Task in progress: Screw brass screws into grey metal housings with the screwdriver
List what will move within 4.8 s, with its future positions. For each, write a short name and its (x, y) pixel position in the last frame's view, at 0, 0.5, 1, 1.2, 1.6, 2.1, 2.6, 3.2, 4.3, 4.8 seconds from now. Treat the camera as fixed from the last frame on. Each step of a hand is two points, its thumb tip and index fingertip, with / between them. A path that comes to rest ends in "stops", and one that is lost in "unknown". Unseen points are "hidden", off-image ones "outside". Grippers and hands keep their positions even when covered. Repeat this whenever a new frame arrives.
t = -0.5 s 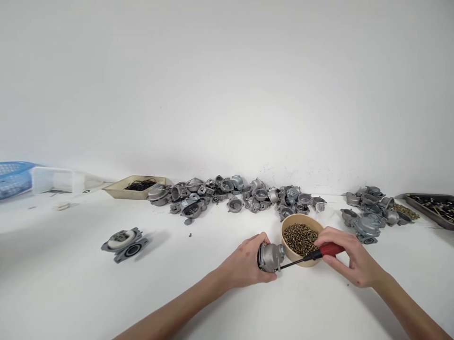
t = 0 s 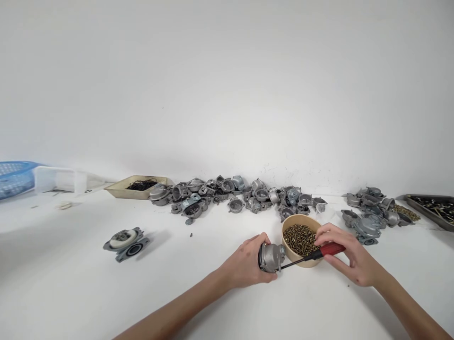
red-handled screwdriver: (317, 254) (316, 250) (327, 242) (326, 238) (320, 241) (318, 243) (320, 242) (318, 246) stops
grey metal housing with fitted cover: (271, 258) (270, 257) (272, 257) (274, 262) (276, 267) stops
left hand: (273, 277)/(267, 252) (274, 277)/(268, 252) (275, 275)/(270, 249) (276, 277)/(273, 254) stops
right hand: (324, 252)/(315, 247) (322, 242)/(318, 248) (338, 234)/(331, 240) (339, 233)/(332, 237) (332, 237)/(326, 240) (331, 237)/(324, 240) (326, 239)/(322, 237) (327, 247)/(320, 242) (325, 236)/(318, 243) (327, 241)/(319, 244)

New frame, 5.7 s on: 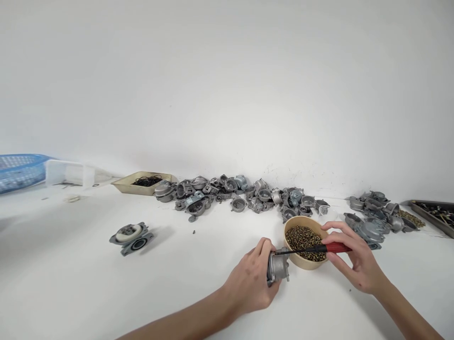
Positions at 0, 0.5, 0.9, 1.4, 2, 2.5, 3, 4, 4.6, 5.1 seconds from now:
red-handled screwdriver: (321, 249) (320, 248) (321, 249) (322, 252) (318, 254) (315, 254) (319, 244) (313, 241) stops
grey metal housing with fitted cover: (277, 267) (277, 267) (278, 268) (277, 266) (272, 250) (269, 252) (269, 248) (282, 269) (300, 272) (419, 215)
left hand: (274, 277)/(276, 258) (274, 276)/(276, 258) (273, 280)/(276, 258) (274, 277)/(276, 257) (257, 261)/(272, 245) (265, 263)/(271, 244) (267, 258)/(269, 238) (295, 288)/(284, 249) (296, 277)/(302, 252) (271, 252)/(283, 245)
right hand: (329, 248)/(322, 246) (331, 248)/(322, 247) (330, 245)/(324, 247) (329, 253)/(321, 248) (319, 239)/(324, 260) (321, 257)/(311, 252) (323, 243)/(317, 244) (309, 282)/(300, 250) (293, 285)/(294, 252) (393, 215)/(400, 200)

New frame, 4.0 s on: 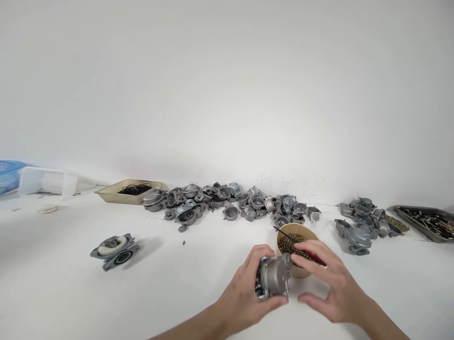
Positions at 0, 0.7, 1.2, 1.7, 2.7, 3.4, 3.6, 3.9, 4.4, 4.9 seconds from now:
grey metal housing with fitted cover: (273, 277) (289, 279) (396, 219) (392, 230) (386, 245) stops
left hand: (287, 297)/(276, 257) (287, 286)/(293, 260) (263, 261)/(275, 253) (258, 264)/(264, 268) (254, 277)/(261, 286) (253, 279)/(262, 287) (253, 280)/(265, 285) (236, 244)/(246, 245) (166, 227)/(170, 221) (157, 224)/(162, 225)
right hand: (300, 289)/(291, 257) (284, 293)/(286, 260) (377, 220)/(383, 205) unknown

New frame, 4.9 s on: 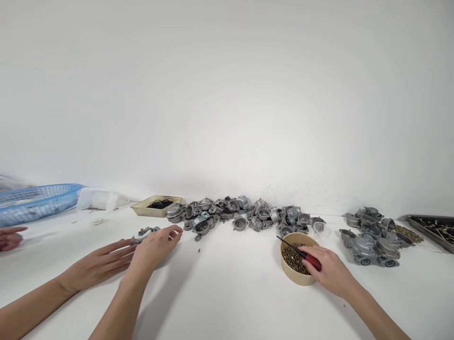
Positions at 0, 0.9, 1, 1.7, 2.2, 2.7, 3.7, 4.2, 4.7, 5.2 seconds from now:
grey metal housing with white ring: hidden hidden (190, 237) (268, 269) (271, 273) (268, 270) (265, 273) stops
grey metal cup-shaped cover: (240, 223) (240, 223) (240, 223) (240, 223) (240, 223) (240, 223) (238, 225) (269, 258) (271, 261) (270, 266)
right hand: (305, 258)/(296, 249) (305, 258)/(296, 249) (306, 257)/(297, 249) (308, 255)/(298, 249) (306, 256)/(299, 250) (307, 255)/(299, 249) (308, 254)/(299, 245) (287, 277)/(277, 265) (282, 276)/(278, 264) (276, 280)/(274, 269)

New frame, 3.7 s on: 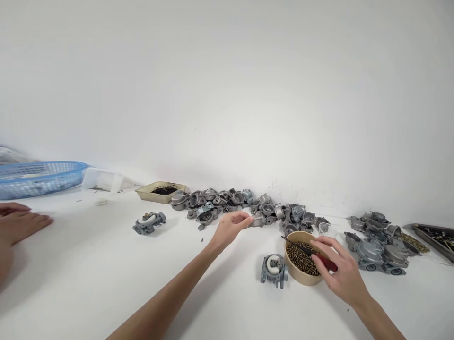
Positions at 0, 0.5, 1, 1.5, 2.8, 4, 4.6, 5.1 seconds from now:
red-handled screwdriver: (313, 252) (311, 253) (311, 253) (311, 253) (319, 239) (333, 243) (333, 240) (326, 247)
grey metal cup-shaped cover: (243, 219) (276, 255) (276, 259) (275, 263) stops
left hand: (254, 216)/(250, 222) (276, 237)/(269, 250) (272, 237)/(264, 254) (269, 243)/(270, 257) (276, 286)/(282, 254) (276, 285)/(282, 253) stops
right hand: (315, 255)/(307, 245) (294, 276)/(284, 264) (288, 275)/(285, 262) (282, 278)/(280, 268) (326, 242)/(325, 238) (340, 242)/(339, 240) (342, 242)/(340, 241) (334, 247)/(332, 247)

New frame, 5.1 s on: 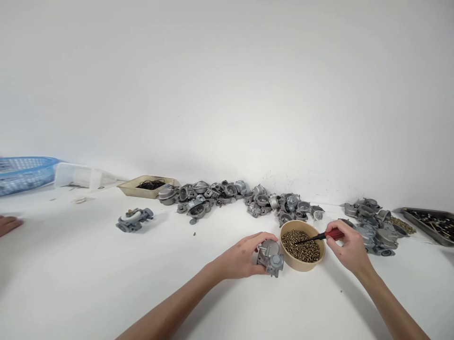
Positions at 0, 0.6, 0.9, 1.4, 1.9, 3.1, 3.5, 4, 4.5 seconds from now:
red-handled screwdriver: (321, 236) (327, 232) (327, 233) (320, 236) (319, 237) (318, 238) (317, 241) (326, 234) (295, 223)
brass screw: hidden hidden hidden (281, 242) (282, 243) (281, 245) (281, 252) (282, 263) (282, 255)
left hand: (272, 273)/(278, 244) (273, 289)/(278, 235) (275, 275)/(278, 239) (274, 281)/(280, 244) (274, 281)/(277, 245) (270, 281)/(278, 245) (265, 281)/(279, 248) (275, 282)/(279, 256) (273, 269)/(279, 256)
right hand: (329, 235)/(327, 235) (337, 232)/(334, 230) (335, 232)/(335, 230) (327, 233)/(329, 233) (326, 233)/(327, 234) (325, 234)/(327, 235) (324, 235)/(326, 236) (336, 220)/(334, 209) (298, 213)/(295, 196)

